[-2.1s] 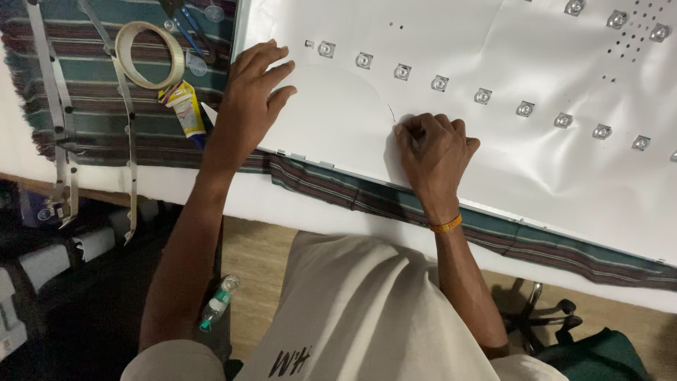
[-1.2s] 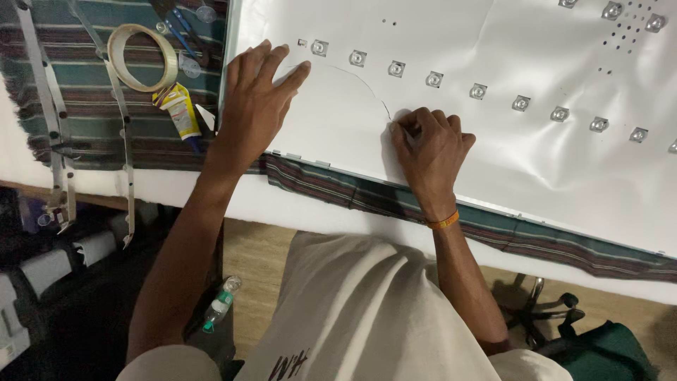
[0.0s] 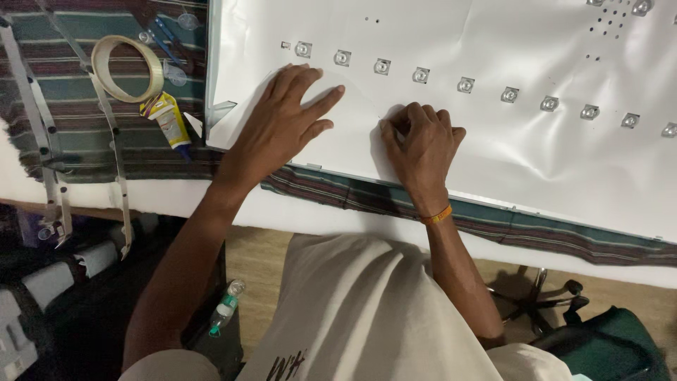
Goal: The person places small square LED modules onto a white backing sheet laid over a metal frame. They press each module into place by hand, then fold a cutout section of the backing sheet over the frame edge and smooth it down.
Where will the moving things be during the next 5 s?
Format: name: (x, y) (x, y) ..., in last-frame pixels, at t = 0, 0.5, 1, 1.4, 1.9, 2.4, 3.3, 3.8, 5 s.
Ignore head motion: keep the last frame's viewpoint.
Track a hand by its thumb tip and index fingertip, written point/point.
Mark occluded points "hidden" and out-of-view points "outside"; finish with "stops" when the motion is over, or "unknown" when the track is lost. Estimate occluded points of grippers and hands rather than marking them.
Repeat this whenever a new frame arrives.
left hand: (330, 127)/(338, 92) (339, 134)/(351, 94) (339, 132)/(349, 93) (346, 138)/(357, 101) (344, 137)/(360, 107) (346, 137)/(359, 108) (349, 141)/(359, 108) (350, 142)/(358, 107) (362, 138)/(358, 103)
right hand: (384, 126)/(401, 129) (383, 126)/(398, 127) (383, 124)/(397, 124) (381, 125)/(397, 126) (423, 142)/(418, 129) (401, 153)/(409, 144) (392, 199)/(412, 153) (379, 195)/(408, 147) (401, 197)/(407, 153)

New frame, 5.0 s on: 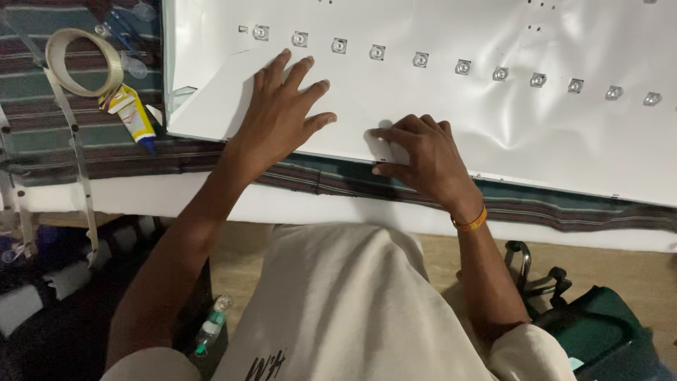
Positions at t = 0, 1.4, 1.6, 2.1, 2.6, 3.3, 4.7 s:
left hand: (330, 121)/(324, 87) (345, 130)/(330, 89) (341, 131)/(334, 86) (337, 135)/(324, 83) (335, 131)/(327, 86) (342, 116)/(337, 76) (384, 217)/(384, 202)
right hand: (372, 174)/(374, 131) (425, 107)/(421, 104) (396, 125)/(389, 113) (362, 151)/(370, 115) (354, 149)/(364, 116) (365, 125)/(373, 102) (468, 224)/(472, 214)

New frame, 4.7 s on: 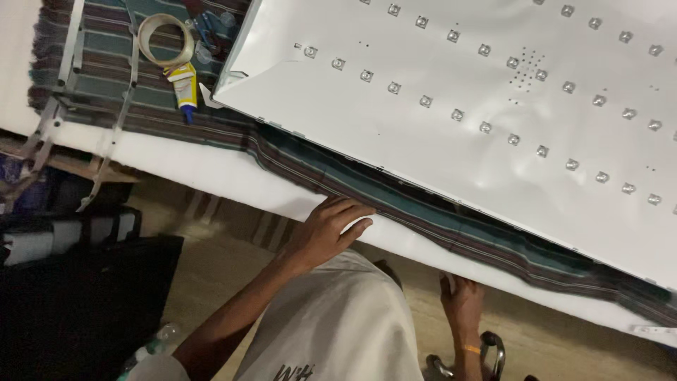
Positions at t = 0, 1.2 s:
left hand: (368, 224)/(370, 212) (366, 338)/(352, 330)
right hand: (443, 275)/(448, 267) (512, 291)/(517, 282)

